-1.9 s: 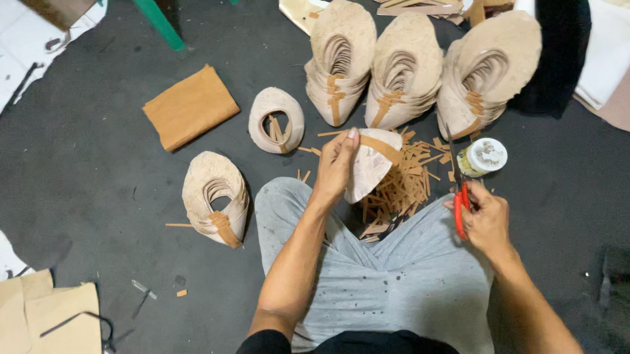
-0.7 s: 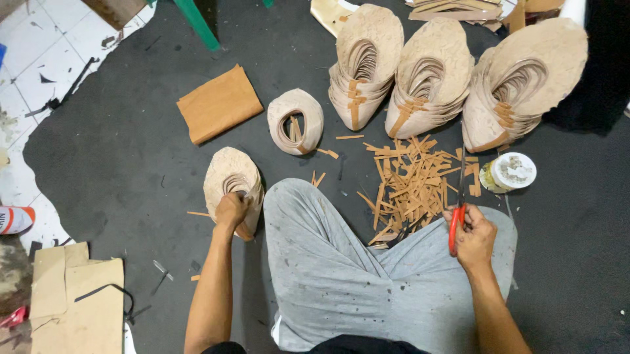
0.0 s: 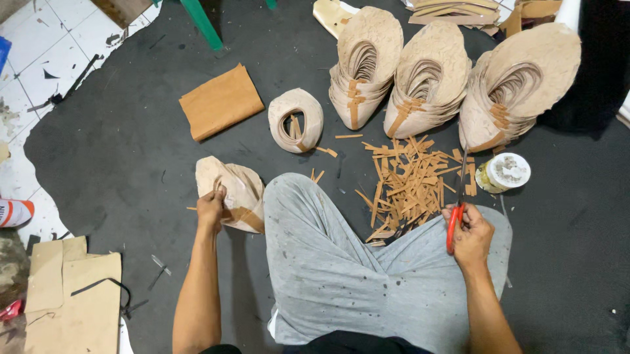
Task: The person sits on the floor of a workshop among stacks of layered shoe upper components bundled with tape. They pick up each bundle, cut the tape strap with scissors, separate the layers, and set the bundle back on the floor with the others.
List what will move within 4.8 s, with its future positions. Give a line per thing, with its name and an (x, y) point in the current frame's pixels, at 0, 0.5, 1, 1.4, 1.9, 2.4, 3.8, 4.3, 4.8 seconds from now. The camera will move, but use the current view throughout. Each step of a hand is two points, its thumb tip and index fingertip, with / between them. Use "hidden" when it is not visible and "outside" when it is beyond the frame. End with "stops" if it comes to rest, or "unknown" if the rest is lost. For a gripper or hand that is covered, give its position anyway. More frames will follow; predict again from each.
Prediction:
red-handled scissors: (459, 204) (459, 204) (459, 203) (460, 202) (453, 196) (449, 190) (468, 201) stops
beige shoe upper with tan strip: (226, 192) (170, 194) (287, 111) (385, 143) (385, 142) (388, 150) (400, 165) stops
beige shoe upper with tan strip: (244, 197) (216, 185) stops
left hand: (225, 186)/(225, 195) (142, 176)/(143, 181) (257, 106)/(268, 98) (382, 138)/(386, 126) (386, 145)/(388, 133) (398, 151)/(396, 135) (402, 177)/(410, 154) (403, 177)/(410, 158) (407, 179)/(416, 169)
right hand: (445, 211)/(450, 208) (446, 211)/(450, 208) (445, 209)/(451, 206) (449, 209)/(452, 207) (437, 214)/(471, 196) (436, 209)/(469, 190) (461, 228)/(496, 199) (460, 231)/(493, 208) (465, 231)/(494, 204)

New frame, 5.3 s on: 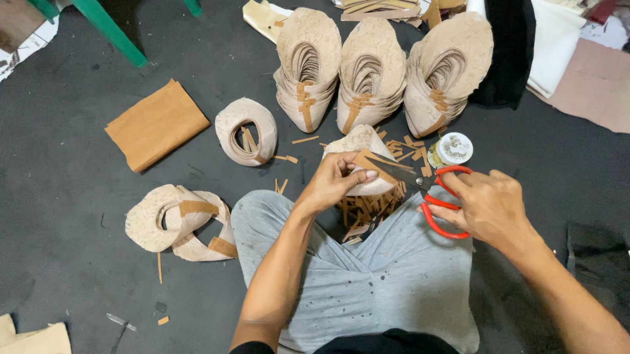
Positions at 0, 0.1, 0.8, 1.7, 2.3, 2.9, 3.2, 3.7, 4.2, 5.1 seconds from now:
red-handled scissors: (425, 185) (421, 183) (440, 146) (431, 182) (430, 180) (434, 183) (434, 184) (432, 184) (423, 182) (425, 182)
beige shoe upper with tan strip: (361, 161) (362, 162) (387, 171) (359, 153) (364, 160) (366, 163) (366, 163) (367, 163) (371, 167) (374, 169)
left hand: (374, 177)/(380, 168) (376, 179)/(381, 170) (369, 156)/(349, 129) (356, 152)/(352, 140) (362, 160)/(359, 143) (364, 162)/(361, 147) (363, 162)/(360, 146) (366, 165)/(363, 153) (369, 168)/(367, 156) (365, 168)/(367, 157)
right hand: (428, 211)/(447, 182) (425, 210)/(444, 181) (416, 175)/(420, 161) (427, 204)/(447, 179) (427, 208)/(454, 177) (434, 211)/(457, 179) (433, 211)/(460, 183) (435, 207)/(456, 180) (430, 210)/(451, 183) (429, 211)/(453, 184)

